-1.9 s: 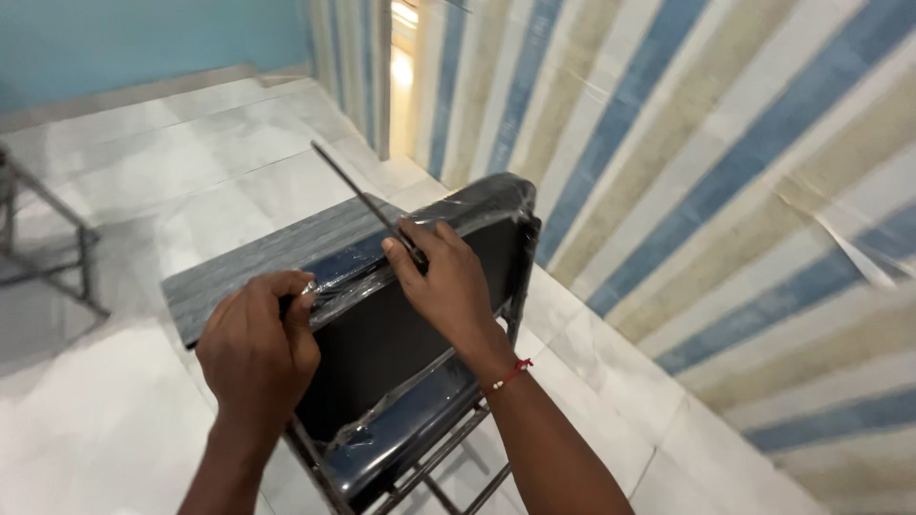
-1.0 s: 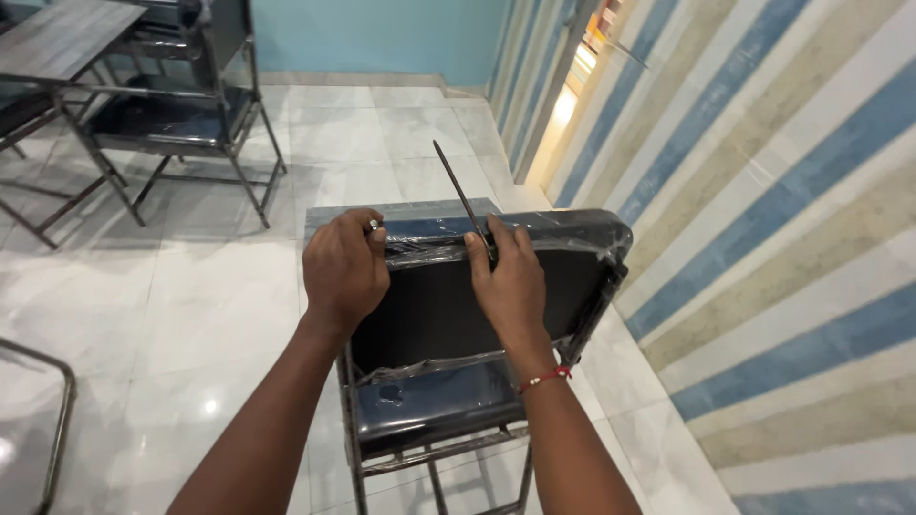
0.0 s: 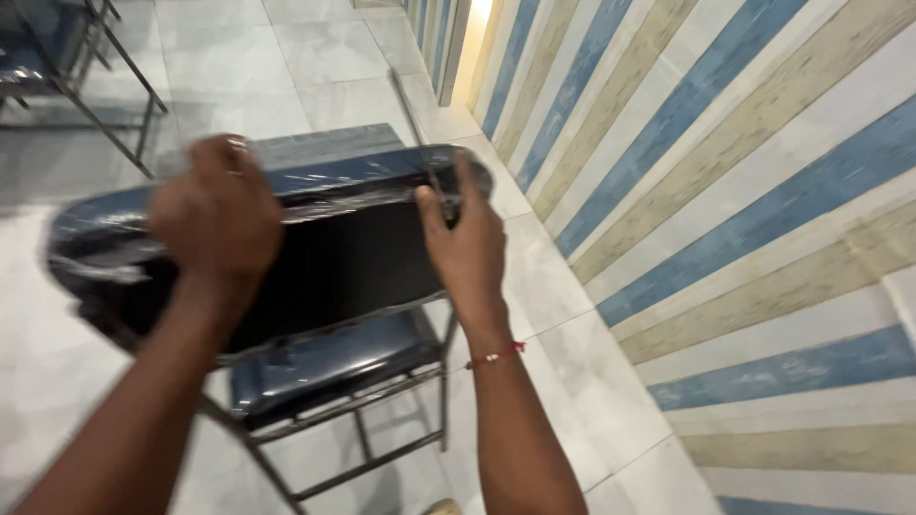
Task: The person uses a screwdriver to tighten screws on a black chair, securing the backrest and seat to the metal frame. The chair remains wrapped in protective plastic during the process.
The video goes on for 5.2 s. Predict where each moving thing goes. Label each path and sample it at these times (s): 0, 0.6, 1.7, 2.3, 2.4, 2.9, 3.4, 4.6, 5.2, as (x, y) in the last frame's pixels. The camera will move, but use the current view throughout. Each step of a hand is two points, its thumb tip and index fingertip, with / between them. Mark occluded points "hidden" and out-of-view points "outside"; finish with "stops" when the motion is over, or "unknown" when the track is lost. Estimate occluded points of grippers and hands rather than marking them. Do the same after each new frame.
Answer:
green-handled screwdriver: (428, 169) (450, 189) (500, 350) (493, 351) (494, 349) (524, 332) (512, 340) (510, 336) (503, 343)
small silver screw: (236, 143) hidden (419, 140) (418, 137) (417, 134) (414, 134) (421, 138) stops
left hand: (244, 152)/(226, 156) (426, 122)/(409, 125) (409, 167)/(407, 158) (408, 159)/(405, 153) (407, 160)/(405, 151) (404, 156)/(401, 152) (408, 161)/(406, 158) stops
right hand: (413, 180)/(459, 141) (444, 228)/(462, 172) (506, 396)/(504, 344) (500, 394)/(500, 341) (502, 393)/(502, 338) (541, 368)/(533, 322) (524, 348)/(497, 371) (523, 342)/(492, 361) (517, 344)/(486, 365)

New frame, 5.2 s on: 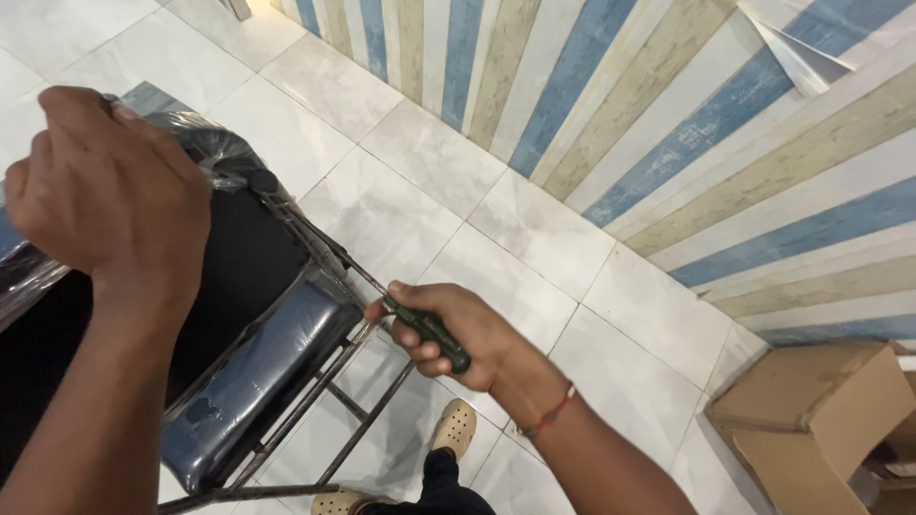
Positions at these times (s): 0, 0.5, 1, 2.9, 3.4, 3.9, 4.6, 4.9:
green-handled screwdriver: (378, 289) (381, 271) (373, 266) (363, 253) (359, 248) (359, 235) (395, 241) (412, 279)
left hand: (113, 140)/(108, 136) (119, 145)/(127, 140) (127, 140)/(130, 136) unknown
right hand: (393, 284)/(372, 321) (390, 275)/(383, 301) (368, 284)/(372, 278) (367, 255)/(370, 288) (366, 258)/(372, 273) (392, 259)/(400, 247) (429, 268)/(416, 232) (435, 295)/(430, 277)

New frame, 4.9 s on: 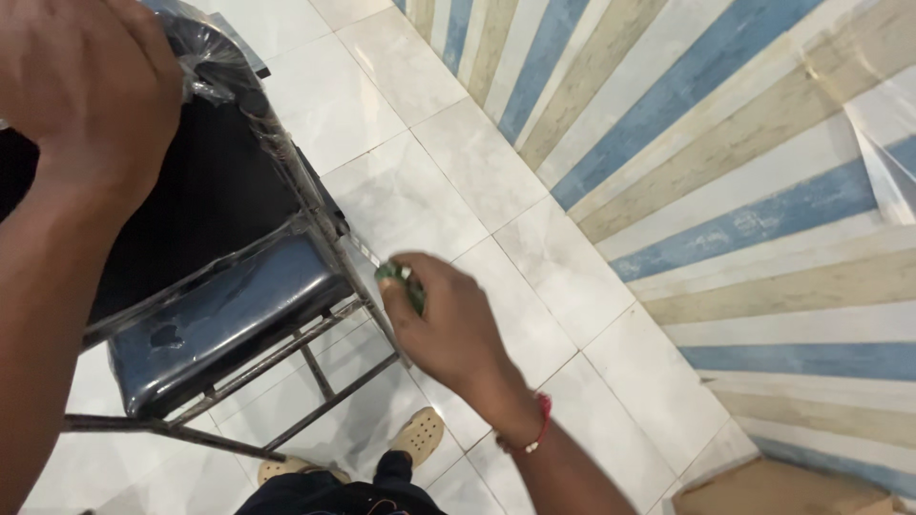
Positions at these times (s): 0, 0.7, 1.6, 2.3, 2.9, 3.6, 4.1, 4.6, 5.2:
green-handled screwdriver: (372, 259) (230, 94) outside outside outside outside outside outside outside
left hand: (105, 32)/(109, 40) outside outside outside outside outside outside outside outside
right hand: (389, 282)/(392, 264) (211, 160)/(239, 81) (164, 8)/outside outside outside outside outside outside outside

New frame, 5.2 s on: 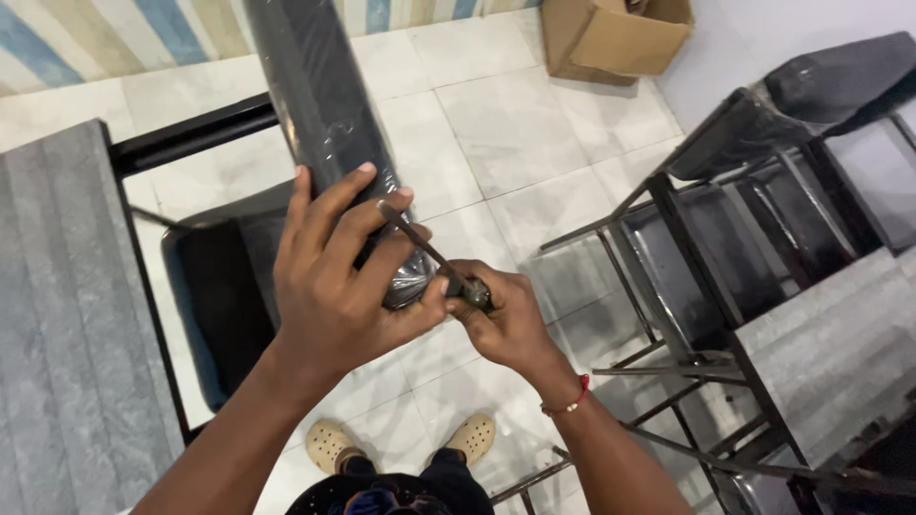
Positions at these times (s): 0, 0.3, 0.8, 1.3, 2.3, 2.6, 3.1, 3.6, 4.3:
green-handled screwdriver: (449, 272) (456, 266) (446, 262) (434, 276) (417, 284) (416, 284) (415, 320) (330, 301) (400, 208)
left hand: (445, 277)/(411, 247) (451, 273)/(420, 237) (448, 272)/(425, 238) (434, 285)/(402, 253) (369, 255)/(361, 229) (369, 116)/(209, 35) (327, 140)/(193, 46) (259, 168)/(149, 143) (338, 244)/(237, 174)
right hand: (440, 302)/(440, 278) (439, 298)/(435, 275) (432, 304)/(430, 277) (422, 319)/(417, 290) (410, 322)/(405, 293) (406, 322)/(404, 294) (394, 328)/(394, 293) (341, 329)/(338, 291) (406, 259)/(389, 248)

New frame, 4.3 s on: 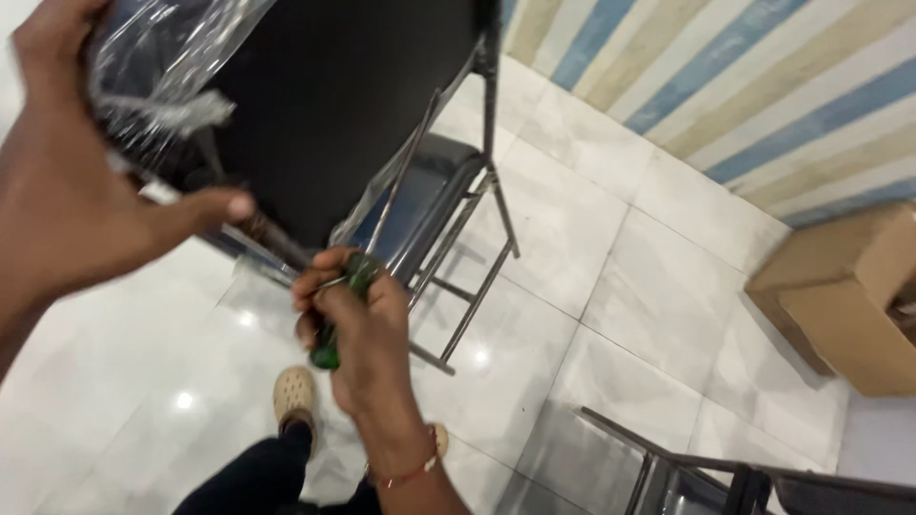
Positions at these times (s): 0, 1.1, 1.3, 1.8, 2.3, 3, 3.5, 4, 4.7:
green-handled screwdriver: (375, 240) (348, 274) (359, 283) (333, 273) (288, 260) (232, 248) (291, 242) (213, 276) (247, 253)
small silver screw: (332, 282) (267, 279) (267, 266) (253, 257) (238, 270) hidden hidden hidden hidden
left hand: (240, 205)/(104, 7) (226, 231)/outside (229, 244)/outside (200, 261)/outside (187, 277)/outside (170, 273)/outside (175, 270)/outside (162, 250)/outside (171, 253)/outside
right hand: (321, 293)/(316, 265) (276, 276)/(301, 270) (278, 277)/(304, 273) (273, 266)/(282, 258) (225, 273)/(248, 265) (231, 289)/(236, 268) (270, 246)/(256, 284) (244, 280)/(215, 258) (206, 276)/(245, 264)

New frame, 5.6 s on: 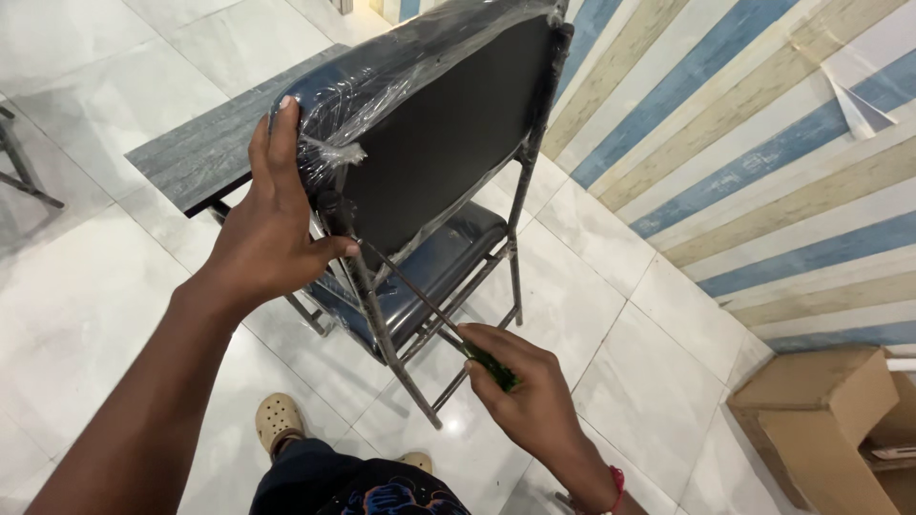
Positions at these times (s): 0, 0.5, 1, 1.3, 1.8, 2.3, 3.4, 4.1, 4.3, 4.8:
green-handled screwdriver: (449, 325) (442, 314) (446, 306) (447, 298) (462, 284) (458, 272) (467, 283) (463, 283) (466, 283) (470, 305)
left hand: (349, 254)/(280, 103) (351, 244)/(283, 92) (352, 240)/(278, 88) (351, 241)/(282, 87) (354, 244)/(277, 88) (360, 242)/(275, 92) (353, 244)/(279, 96) (352, 244)/(278, 99) (354, 247)/(282, 103) (357, 254)/(297, 111)
right hand: (466, 366)/(460, 325) (468, 355)/(452, 323) (479, 347)/(459, 318) (489, 341)/(460, 306) (493, 312)/(469, 287) (509, 310)/(479, 271) (505, 311)/(496, 295) (510, 309)/(491, 289) (495, 311)/(491, 285) (501, 346)/(505, 321)

